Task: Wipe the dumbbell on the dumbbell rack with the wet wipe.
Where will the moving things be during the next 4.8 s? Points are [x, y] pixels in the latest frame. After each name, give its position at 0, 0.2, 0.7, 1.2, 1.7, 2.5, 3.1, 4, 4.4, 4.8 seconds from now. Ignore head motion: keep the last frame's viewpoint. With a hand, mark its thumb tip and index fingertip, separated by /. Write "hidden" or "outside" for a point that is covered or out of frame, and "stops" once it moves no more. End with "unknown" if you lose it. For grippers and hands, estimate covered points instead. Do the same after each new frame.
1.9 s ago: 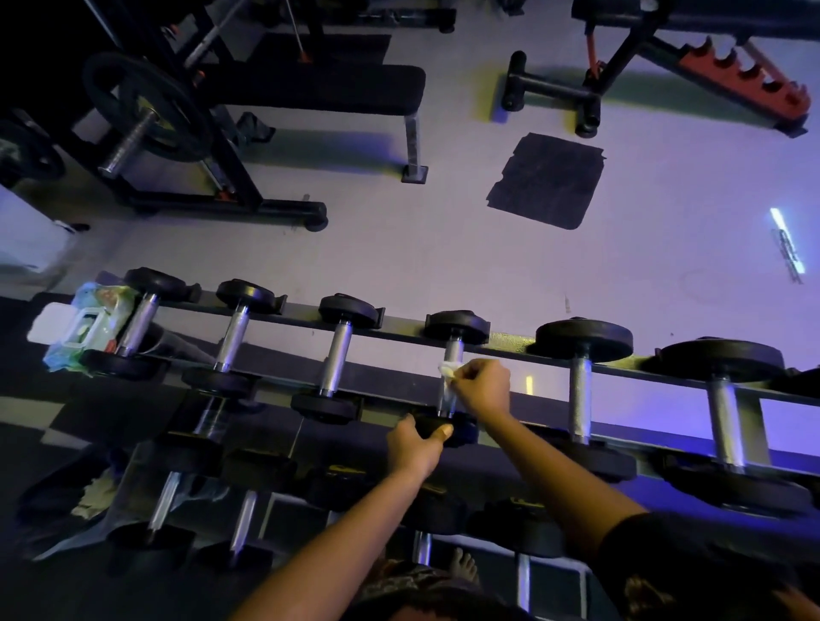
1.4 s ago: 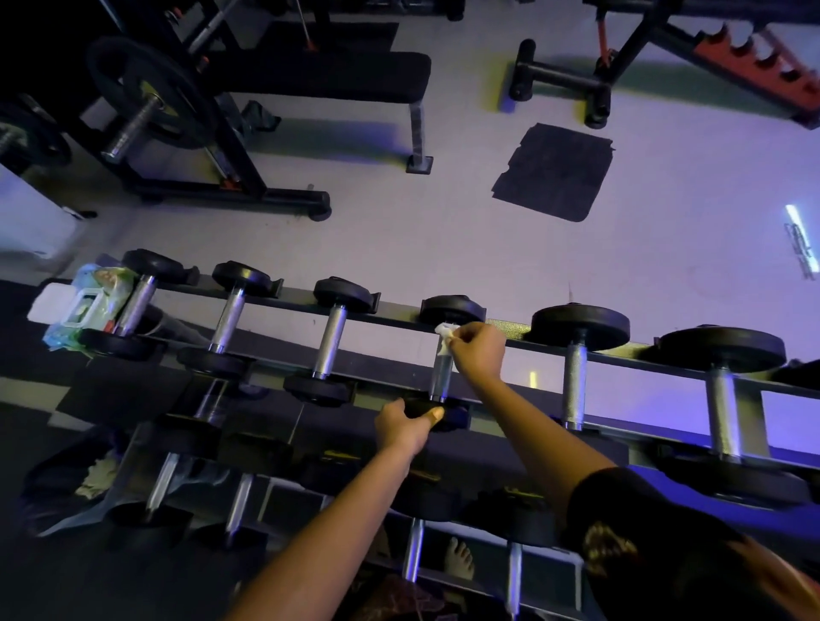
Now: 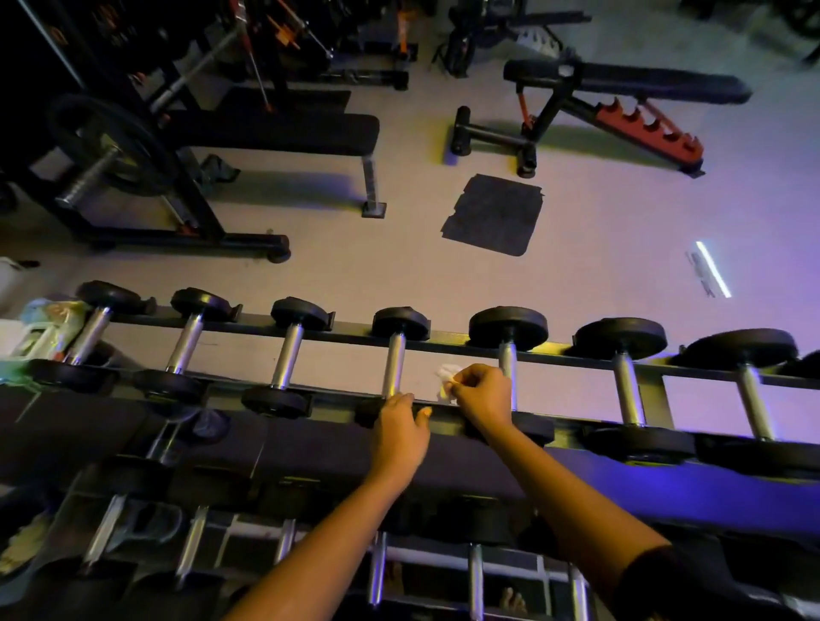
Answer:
white wet wipe: [447, 380] [508, 386] [512, 391] [510, 370] [509, 345] [507, 346] [540, 358] [512, 345] [508, 401] [514, 355]
left hand: [427, 406]/[413, 394] [485, 408]/[473, 407] [484, 400]/[481, 417] [473, 408]/[471, 416] [473, 406]/[474, 411] stops
right hand: [449, 382]/[454, 385] [510, 382]/[515, 387] [514, 394]/[518, 396] [511, 373]/[515, 375] [516, 347]/[515, 349] [504, 346]/[511, 350] [546, 367]/[541, 358] [511, 344]/[516, 351] [506, 402]/[514, 403] [509, 358]/[517, 365]

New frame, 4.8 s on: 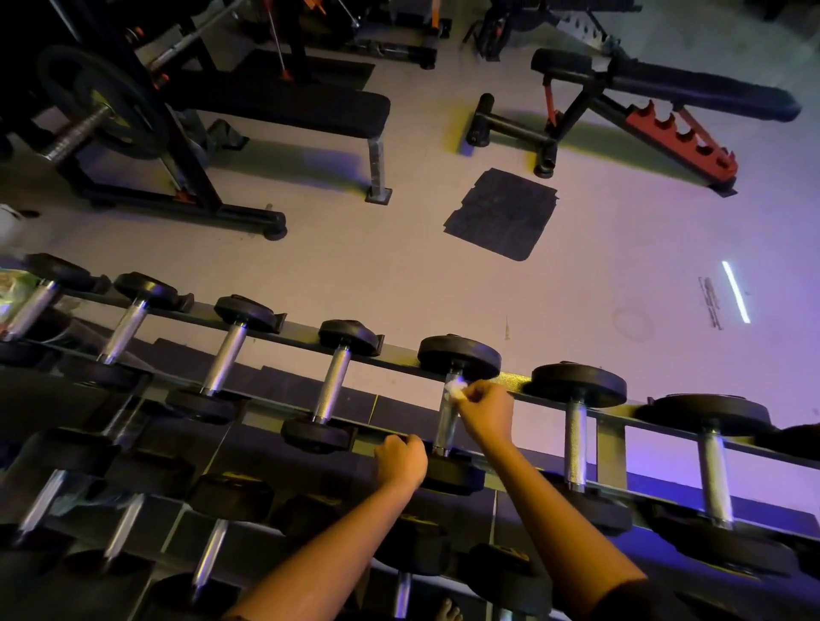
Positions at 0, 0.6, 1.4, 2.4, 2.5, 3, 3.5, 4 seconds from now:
white wet wipe: [456, 389] [456, 385] [445, 431] [444, 435] [445, 437] [446, 420] [460, 390] [464, 379]
left hand: [408, 437]/[406, 446] [409, 440]/[405, 447] [423, 451]/[422, 464] [411, 436]/[401, 435] [409, 429]/[391, 420] [412, 424]/[407, 420] [413, 425]/[406, 419] [411, 425]/[413, 423]
right hand: [451, 391]/[457, 401] [453, 385]/[459, 396] [443, 429]/[451, 435] [444, 435]/[449, 435] [445, 440]/[449, 441] [444, 423]/[451, 427] [455, 394]/[461, 399] [459, 384]/[464, 390]

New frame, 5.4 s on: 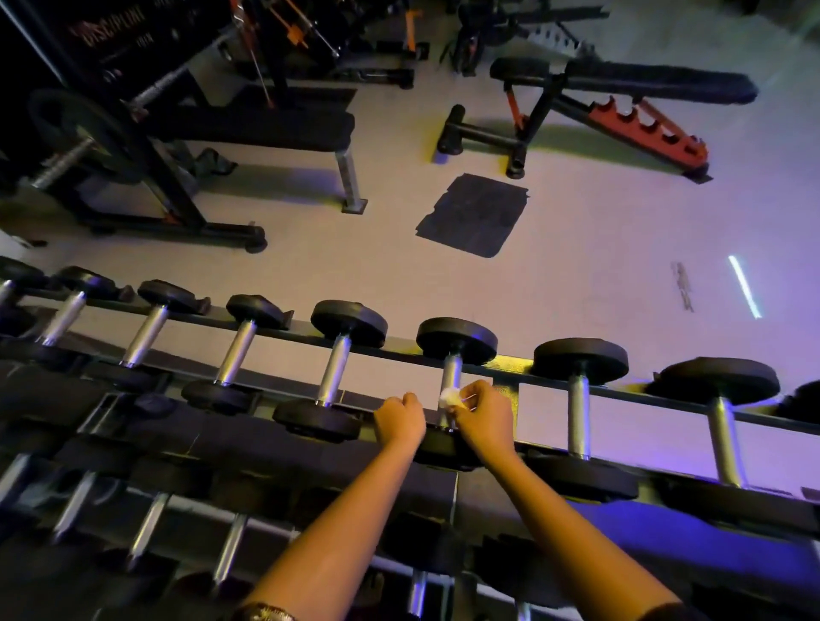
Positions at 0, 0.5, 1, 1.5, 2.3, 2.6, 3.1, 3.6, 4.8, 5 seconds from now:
white wet wipe: [450, 399] [457, 364] [455, 370] [453, 388] [437, 379] [437, 392] [478, 369] [450, 421] [443, 420] [445, 415]
left hand: [406, 393]/[410, 409] [405, 391]/[411, 407] [407, 391]/[413, 407] [408, 389]/[415, 408] [405, 391]/[410, 405] [405, 391]/[416, 406] [404, 390]/[416, 407] [405, 389]/[417, 406] [424, 423]/[425, 435] [427, 439]/[429, 442]
right hand: [449, 395]/[460, 397] [455, 362]/[458, 365] [452, 368]/[457, 373] [450, 391]/[458, 391] [451, 374]/[432, 368] [442, 391]/[430, 390] [474, 361]/[480, 364] [451, 421]/[450, 419] [445, 417]/[446, 419] [447, 414]/[447, 415]

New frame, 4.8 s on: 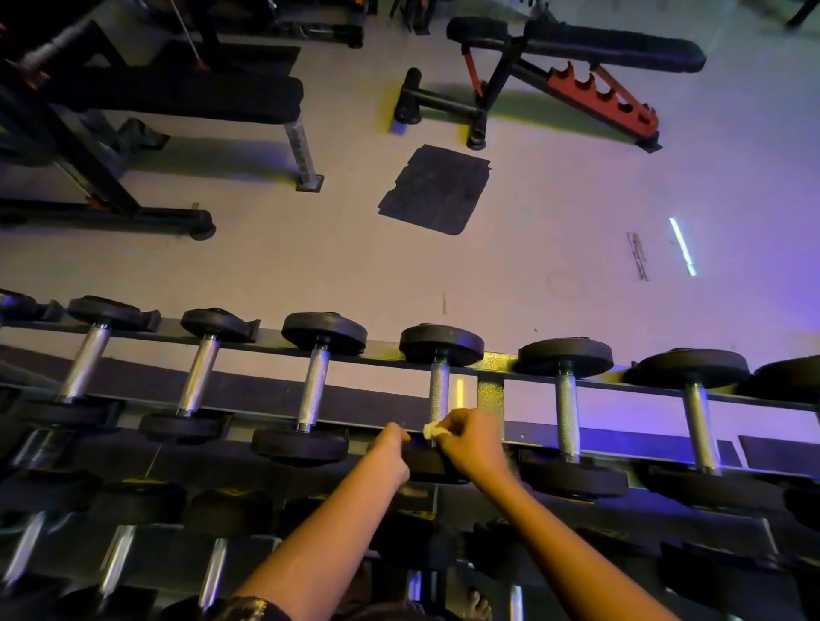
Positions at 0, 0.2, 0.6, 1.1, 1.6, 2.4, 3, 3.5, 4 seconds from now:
white wet wipe: [434, 431] [436, 427] [448, 369] [438, 423] [440, 427] [446, 403] [438, 422] [548, 432] [592, 436]
left hand: [414, 435]/[415, 445] [419, 451]/[419, 452] [424, 443]/[421, 445] [392, 426]/[402, 435] [388, 416]/[402, 433] [385, 416]/[391, 431] [387, 414]/[396, 430] [500, 405]/[511, 424] [544, 423]/[542, 436]
right hand: [436, 429]/[437, 430] [438, 426]/[437, 427] [447, 367]/[445, 368] [443, 425]/[443, 426] [442, 426]/[443, 427] [445, 401]/[447, 401] [439, 423]/[441, 425] [552, 427]/[541, 422] [596, 433]/[596, 430]

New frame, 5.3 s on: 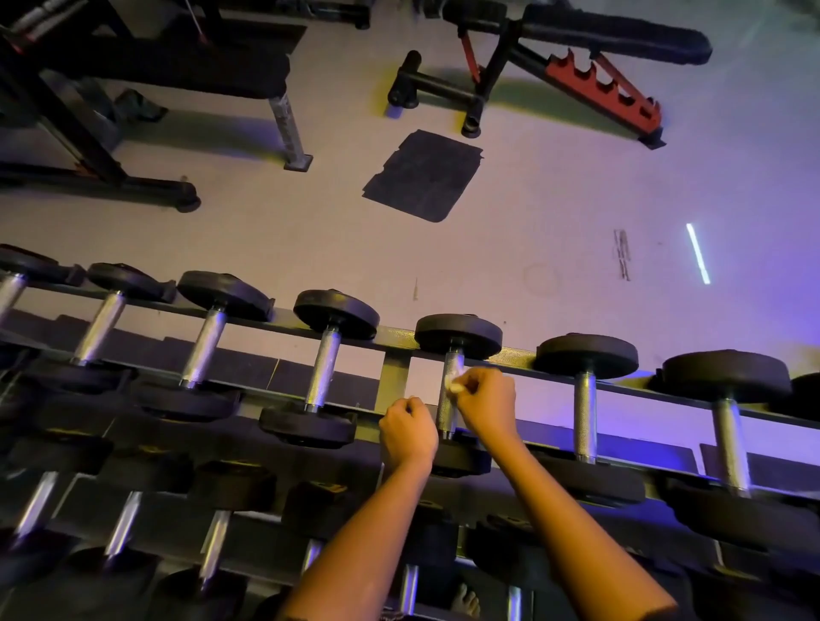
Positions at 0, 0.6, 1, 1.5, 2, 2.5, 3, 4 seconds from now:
white wet wipe: [456, 388] [456, 386] [470, 358] [459, 365] [463, 358] [465, 377] [452, 409] [458, 391]
right hand: [454, 384]/[453, 385] [453, 382]/[455, 383] [469, 354]/[468, 359] [467, 376]/[458, 373] [466, 358]/[465, 357] [457, 371]/[459, 379] [451, 409]/[453, 408] [455, 386]/[456, 391]

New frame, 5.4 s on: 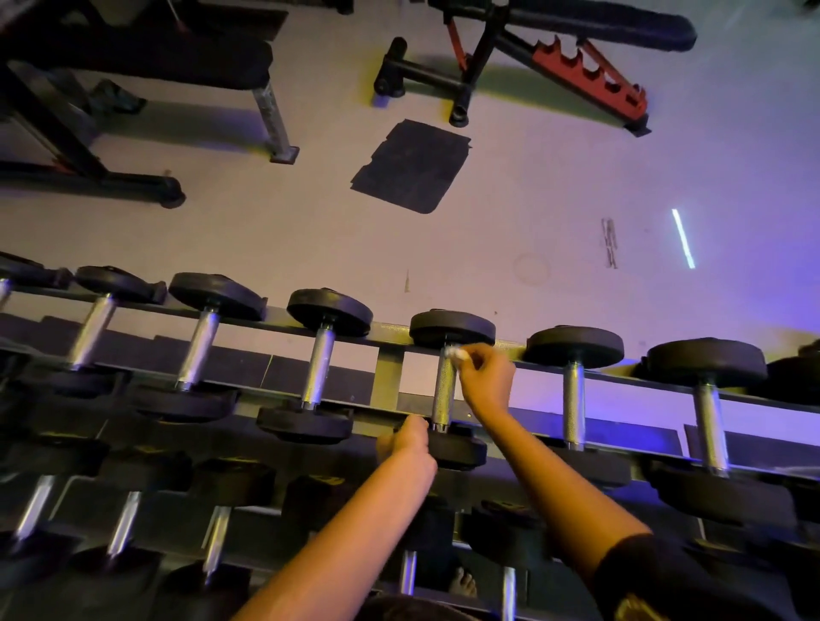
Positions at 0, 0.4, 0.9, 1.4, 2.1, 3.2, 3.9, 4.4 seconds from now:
white wet wipe: [456, 353] [446, 414] [446, 394] [451, 372] [445, 399] [591, 427] [587, 401] [585, 428]
left hand: [431, 424]/[426, 425] [405, 406]/[405, 414] [398, 398]/[410, 414] [397, 396]/[415, 413] [396, 400]/[407, 411] [542, 409]/[548, 429] [546, 405]/[537, 425] [549, 400]/[540, 424]
right hand: [458, 353]/[457, 355] [444, 412]/[445, 415] [445, 393]/[447, 393] [449, 370]/[451, 376] [443, 394]/[447, 405] [585, 419]/[587, 424] [590, 400]/[585, 402] [581, 424]/[583, 428]

